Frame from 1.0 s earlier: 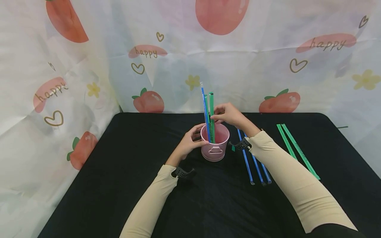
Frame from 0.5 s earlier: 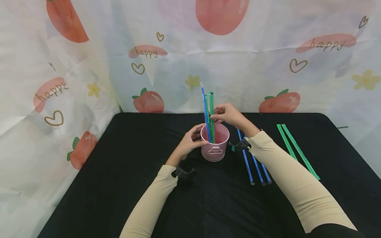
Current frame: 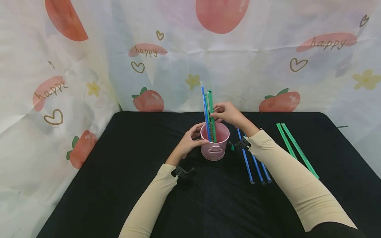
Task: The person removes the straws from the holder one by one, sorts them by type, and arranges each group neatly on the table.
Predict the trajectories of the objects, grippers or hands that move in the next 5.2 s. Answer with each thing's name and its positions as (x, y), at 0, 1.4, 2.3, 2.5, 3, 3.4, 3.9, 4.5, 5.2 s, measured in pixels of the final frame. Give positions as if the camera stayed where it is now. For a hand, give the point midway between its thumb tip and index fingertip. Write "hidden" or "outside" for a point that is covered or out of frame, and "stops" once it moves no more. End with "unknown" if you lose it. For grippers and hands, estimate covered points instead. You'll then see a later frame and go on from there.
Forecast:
green wrapped straw: (213, 120) (214, 115) (217, 110) (218, 108) (220, 104) (222, 100) (226, 93) (234, 101) (245, 111)
right hand: (217, 115) (218, 110) (220, 103) (221, 101) (223, 96) (226, 91) (229, 86) (237, 92) (248, 101)

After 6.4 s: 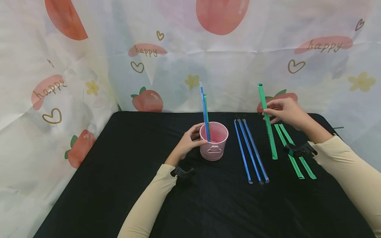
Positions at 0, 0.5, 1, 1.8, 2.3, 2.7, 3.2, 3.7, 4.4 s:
green wrapped straw: (268, 122) (274, 125) (278, 130) (282, 138) (281, 142) (281, 142) (280, 143) (280, 145) (280, 148)
right hand: (268, 110) (275, 115) (279, 118) (282, 126) (281, 129) (280, 130) (280, 131) (281, 133) (282, 136)

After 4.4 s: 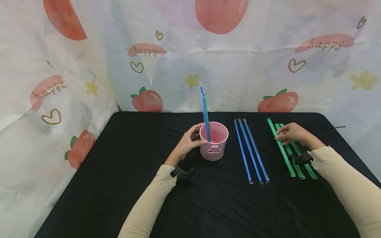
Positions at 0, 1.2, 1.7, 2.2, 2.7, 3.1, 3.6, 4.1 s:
right hand: (282, 136) (283, 139) (282, 140) (285, 140) (287, 138) (287, 137) (289, 132) (288, 126)

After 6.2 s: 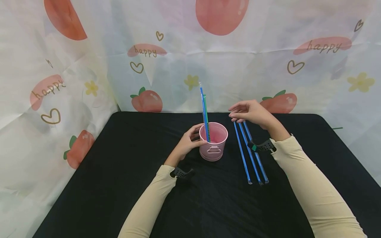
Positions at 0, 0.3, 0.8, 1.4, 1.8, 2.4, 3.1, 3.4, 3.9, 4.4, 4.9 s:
blue wrapped straw: (205, 117) (205, 117) (205, 117) (204, 117) (199, 120) (196, 124) (196, 129) (196, 129) (200, 125) (207, 117) (212, 111)
right hand: (236, 114) (226, 115) (217, 117) (214, 119) (210, 122) (206, 127) (204, 130) (203, 131) (207, 127) (213, 120) (218, 112)

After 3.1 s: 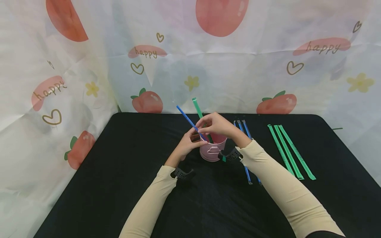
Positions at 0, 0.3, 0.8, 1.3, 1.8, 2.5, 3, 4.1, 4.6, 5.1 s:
blue wrapped straw: (196, 129) (196, 129) (200, 125) (207, 118) (212, 112) (220, 100) (227, 92) (240, 107) (240, 120) (239, 130)
right hand: (204, 131) (204, 131) (208, 127) (213, 120) (218, 113) (226, 100) (232, 92) (246, 102) (246, 114) (244, 124)

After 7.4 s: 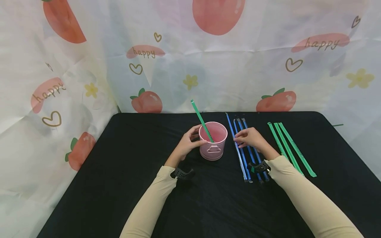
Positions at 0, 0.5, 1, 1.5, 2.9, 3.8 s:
right hand: (241, 139) (242, 140) (241, 141) (240, 142) (242, 129) (229, 120)

